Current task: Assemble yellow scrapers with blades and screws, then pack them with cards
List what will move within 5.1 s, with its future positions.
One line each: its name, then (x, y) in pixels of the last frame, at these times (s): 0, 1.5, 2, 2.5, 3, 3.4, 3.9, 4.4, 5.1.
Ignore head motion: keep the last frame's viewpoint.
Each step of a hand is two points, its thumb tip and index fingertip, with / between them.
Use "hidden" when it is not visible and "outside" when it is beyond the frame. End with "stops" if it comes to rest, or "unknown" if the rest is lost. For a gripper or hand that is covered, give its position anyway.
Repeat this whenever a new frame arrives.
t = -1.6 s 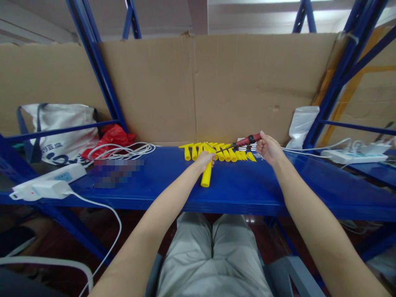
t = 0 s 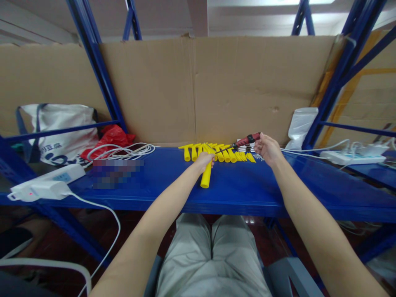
red and black screwdriver: (247, 140) (248, 141) (255, 144) (244, 151) (235, 164) stops
yellow T-shaped scraper: (207, 168) (207, 169) (209, 169) (209, 169) (209, 169) (213, 162) (224, 154) (225, 156) (226, 156)
left hand: (215, 157)/(214, 154) (217, 158)/(216, 156) (217, 157)/(217, 156) (218, 157)/(217, 156) (217, 155)/(218, 154) (220, 156)/(227, 144) (224, 157)/(234, 150) (225, 159)/(233, 155) (226, 162)/(233, 158)
right hand: (257, 130)/(259, 138) (257, 130)/(258, 138) (265, 129)/(271, 140) (251, 141)/(255, 145) (243, 158)/(243, 165) (249, 157)/(247, 162) (264, 154)/(259, 152) (265, 160)/(259, 158) (262, 159)/(260, 160)

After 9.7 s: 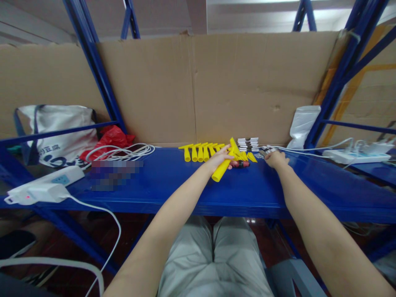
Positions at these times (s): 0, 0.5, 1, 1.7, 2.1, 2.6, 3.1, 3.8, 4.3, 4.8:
red and black screwdriver: (236, 164) (236, 164) (236, 164) (236, 164) (236, 164) (236, 164) (236, 164) (258, 143) (274, 136) (271, 136)
left hand: (234, 159)/(232, 142) (235, 160)/(235, 145) (236, 161)/(236, 146) (239, 163)/(239, 146) (240, 160)/(239, 143) (233, 152)/(229, 137) (228, 151)/(220, 138) (229, 154)/(224, 141) (231, 157)/(229, 146) (234, 159)/(232, 148)

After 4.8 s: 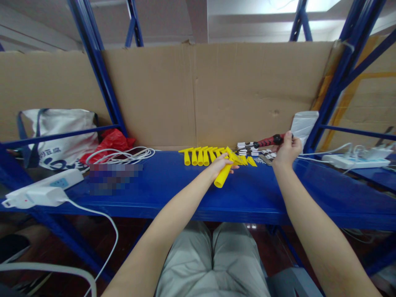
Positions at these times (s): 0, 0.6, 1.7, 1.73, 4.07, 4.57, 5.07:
red and black screwdriver: (270, 141) (270, 141) (262, 141) (262, 141) (254, 142) (254, 140) (257, 144)
yellow T-shaped scraper: (226, 168) (226, 168) (224, 168) (224, 168) (217, 163) stops
left hand: (234, 163)/(231, 152) (233, 163)/(233, 152) (231, 162)/(229, 149) (230, 162)/(228, 149) (220, 157)/(216, 138) (220, 157)/(217, 138) (222, 158)/(220, 138)
right hand: (289, 130)/(285, 137) (290, 130)/(285, 138) (279, 128)/(279, 134) (279, 128)/(278, 134) (269, 134)/(269, 141) (270, 130)/(269, 138) (273, 131)/(271, 140)

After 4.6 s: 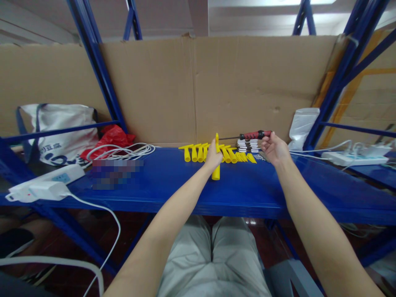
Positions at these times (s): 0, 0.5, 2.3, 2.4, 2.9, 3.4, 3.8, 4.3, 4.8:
red and black screwdriver: (254, 135) (257, 139) (256, 141) (256, 141) (255, 144) (259, 142) stops
right hand: (271, 126)/(269, 134) (273, 127)/(271, 136) (269, 129)/(270, 137) (268, 129)/(269, 136) (268, 134)/(270, 139) (272, 133)/(273, 137) stops

